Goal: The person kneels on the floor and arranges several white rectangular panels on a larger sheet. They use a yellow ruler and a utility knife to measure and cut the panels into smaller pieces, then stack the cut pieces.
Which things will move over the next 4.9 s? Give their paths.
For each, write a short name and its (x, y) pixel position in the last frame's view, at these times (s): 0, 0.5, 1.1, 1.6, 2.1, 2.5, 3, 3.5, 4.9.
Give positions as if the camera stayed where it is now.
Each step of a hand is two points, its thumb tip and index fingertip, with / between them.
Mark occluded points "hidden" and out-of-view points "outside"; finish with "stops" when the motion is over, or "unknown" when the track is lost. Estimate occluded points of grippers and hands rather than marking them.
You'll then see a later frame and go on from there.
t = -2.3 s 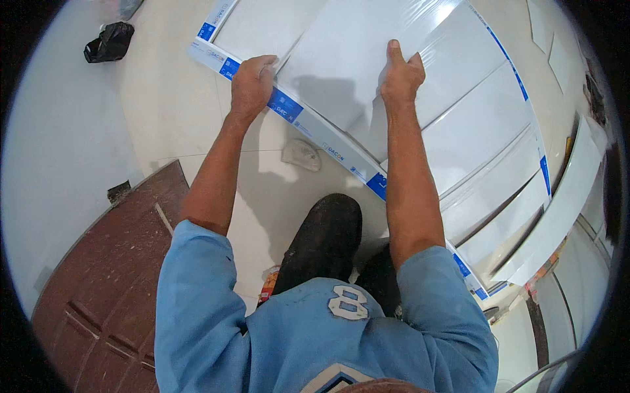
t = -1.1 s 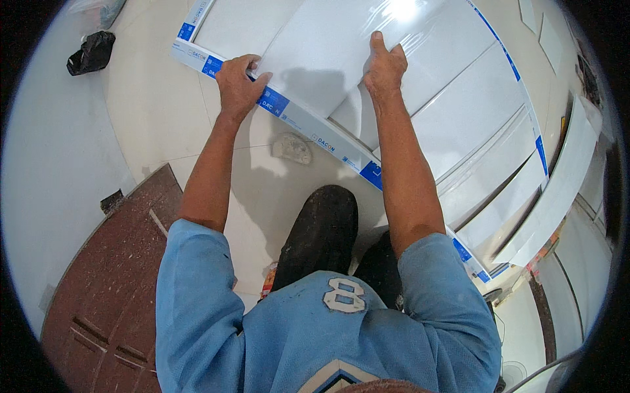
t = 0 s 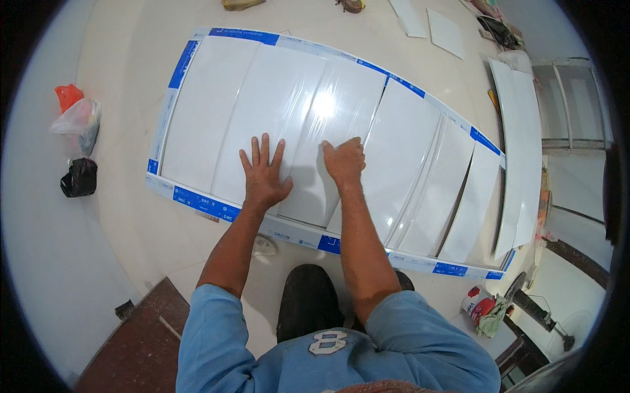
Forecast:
white rectangular panel: (330, 142) (332, 143) (341, 143) (331, 152) (330, 148) (329, 144) (364, 140) (404, 158) (380, 111)
white rectangular panel: (205, 113) (205, 113) (205, 113) (205, 113) (205, 113) (205, 113) (205, 113) (203, 109) (213, 139)
right hand: (325, 146)/(357, 143) (363, 128)/(366, 135) (375, 129)/(381, 134) (366, 132)/(371, 138) (365, 139)/(371, 143) (362, 140)/(366, 145) (397, 139)/(402, 144) (434, 160)/(448, 165) (405, 123)/(403, 127)

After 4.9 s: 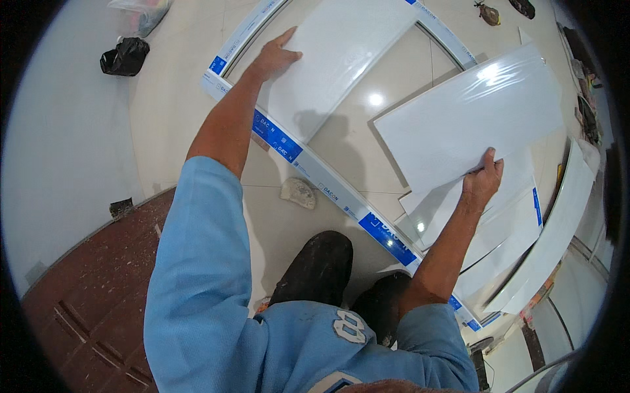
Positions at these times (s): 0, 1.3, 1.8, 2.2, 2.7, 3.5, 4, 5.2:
white rectangular panel: (471, 123) (476, 185) (476, 185) (476, 185) (476, 185) (476, 185) (476, 185) (455, 158)
white rectangular panel: (300, 64) (393, 87) (393, 87) (393, 87) (393, 87) (364, 78) (369, 81) (364, 88)
white rectangular panel: (340, 54) (306, 33) (302, 35) stops
left hand: (303, 55)/(296, 28) (282, 125)/(248, 95) (286, 117)/(251, 89) (285, 115)/(253, 89) (280, 117)/(253, 90) (277, 115)/(253, 90) (276, 114)/(253, 89) (413, 150)/(409, 154)
right hand: (493, 149)/(487, 151) (326, 43)/(329, 48) (320, 50)/(322, 53) (319, 53)/(317, 55) (322, 67)/(326, 70) (380, 106)/(383, 108) (377, 109)/(381, 104) (454, 187)/(455, 191)

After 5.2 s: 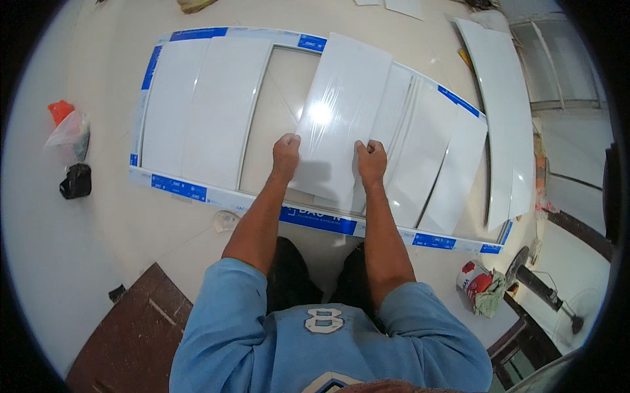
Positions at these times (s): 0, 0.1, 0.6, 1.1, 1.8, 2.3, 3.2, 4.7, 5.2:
white rectangular panel: (340, 118) (324, 119) (291, 129) (286, 129) (288, 124) (288, 119) (364, 140) stops
white rectangular panel: (394, 123) (394, 123) (394, 123) (394, 123) (394, 123) (394, 123) (364, 152) (360, 134) (356, 135)
left hand: (298, 137)/(300, 142) (282, 136)/(285, 141) (252, 154)/(250, 149) (247, 158)/(244, 150) (256, 169)/(245, 143) (257, 170)/(244, 144) (333, 157)/(326, 152) (311, 171)/(314, 152) (316, 184)/(315, 152)
right hand: (357, 142)/(366, 144) (343, 135)/(343, 138) (317, 137)/(317, 141) (314, 141)/(312, 144) (309, 151)/(310, 158) (303, 153)/(307, 161) (378, 168)/(395, 164) (370, 160)/(373, 159) (366, 163)/(370, 160)

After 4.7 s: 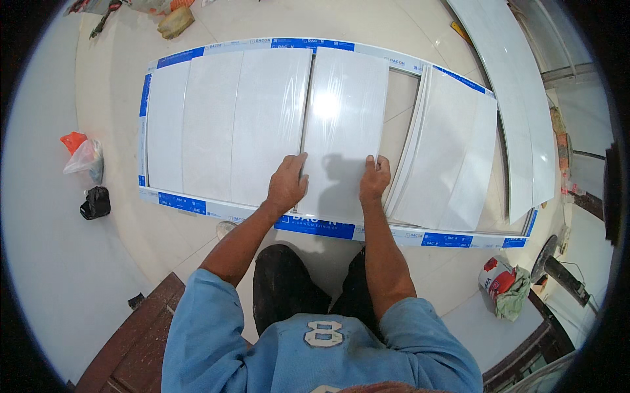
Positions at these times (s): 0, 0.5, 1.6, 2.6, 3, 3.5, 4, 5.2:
white rectangular panel: (345, 133) (342, 134) (370, 142) (370, 142) (370, 142) (370, 142) (365, 143) (388, 165)
white rectangular panel: (438, 147) (438, 147) (430, 150) (405, 155) (406, 150) (419, 143) (257, 112) (197, 155)
left hand: (303, 177)/(303, 157) (311, 189)/(305, 157) (392, 172)/(382, 159) (364, 184)/(359, 183) (368, 183)/(363, 184) (380, 171)/(369, 171) (224, 155)/(225, 158) (183, 195)/(187, 195)
right hand: (369, 157)/(372, 157) (365, 162)/(369, 158) (439, 179)/(449, 181) (415, 187)/(420, 191) (416, 187)/(419, 191) (425, 184)/(427, 183) (369, 174)/(369, 174) (291, 164)/(299, 165)

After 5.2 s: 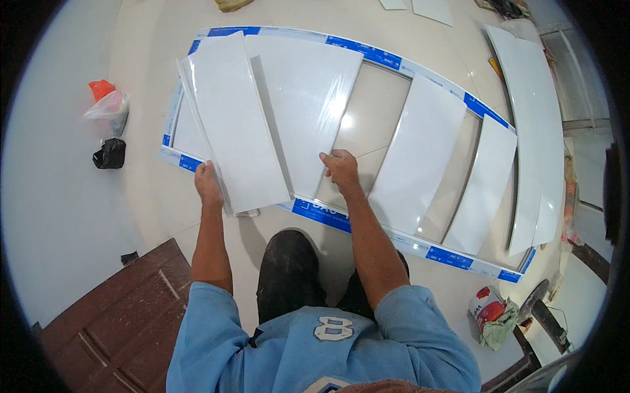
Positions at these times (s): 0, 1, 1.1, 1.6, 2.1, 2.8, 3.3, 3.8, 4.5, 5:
white rectangular panel: (323, 118) (396, 137) (396, 133) stops
white rectangular panel: (234, 126) (315, 120) (320, 114) (305, 129) (304, 125) (301, 127) (298, 127) (298, 131) (314, 113) (312, 124)
left hand: (210, 161)/(214, 162) (277, 132)/(275, 134) (281, 132)/(277, 134) (282, 133)/(279, 130) (277, 136)/(273, 131) (275, 141)/(270, 138) (271, 144)/(267, 141) (270, 146)/(266, 144) (282, 152)/(277, 126) (271, 152)/(270, 127)
right hand: (322, 155)/(328, 158) (423, 169)/(441, 165) (384, 157)/(397, 152) (338, 151)/(346, 155) (333, 152)/(341, 157) (333, 152)/(340, 157) (331, 151)/(339, 156) (331, 151)/(339, 156) (327, 158)/(331, 160) (387, 160)/(402, 156)

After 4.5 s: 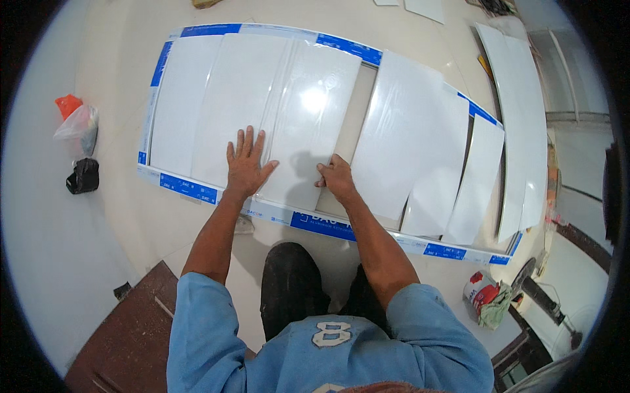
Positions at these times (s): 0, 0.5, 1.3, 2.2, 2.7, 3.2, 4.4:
white rectangular panel: (396, 138) (393, 135) (374, 156) (371, 146) (373, 142) (374, 146) (376, 148)
left hand: (270, 162)/(263, 134) (258, 163)/(255, 136) (344, 151)/(338, 146) (322, 179)/(314, 174) (320, 179)/(325, 154) (317, 180)/(324, 155) (407, 169)/(401, 164)
right hand: (319, 164)/(322, 167) (379, 163)/(395, 158) (398, 162)/(400, 164) (383, 171)/(382, 172) (380, 170)/(379, 174) (381, 171)/(382, 175) (434, 175)/(437, 176)

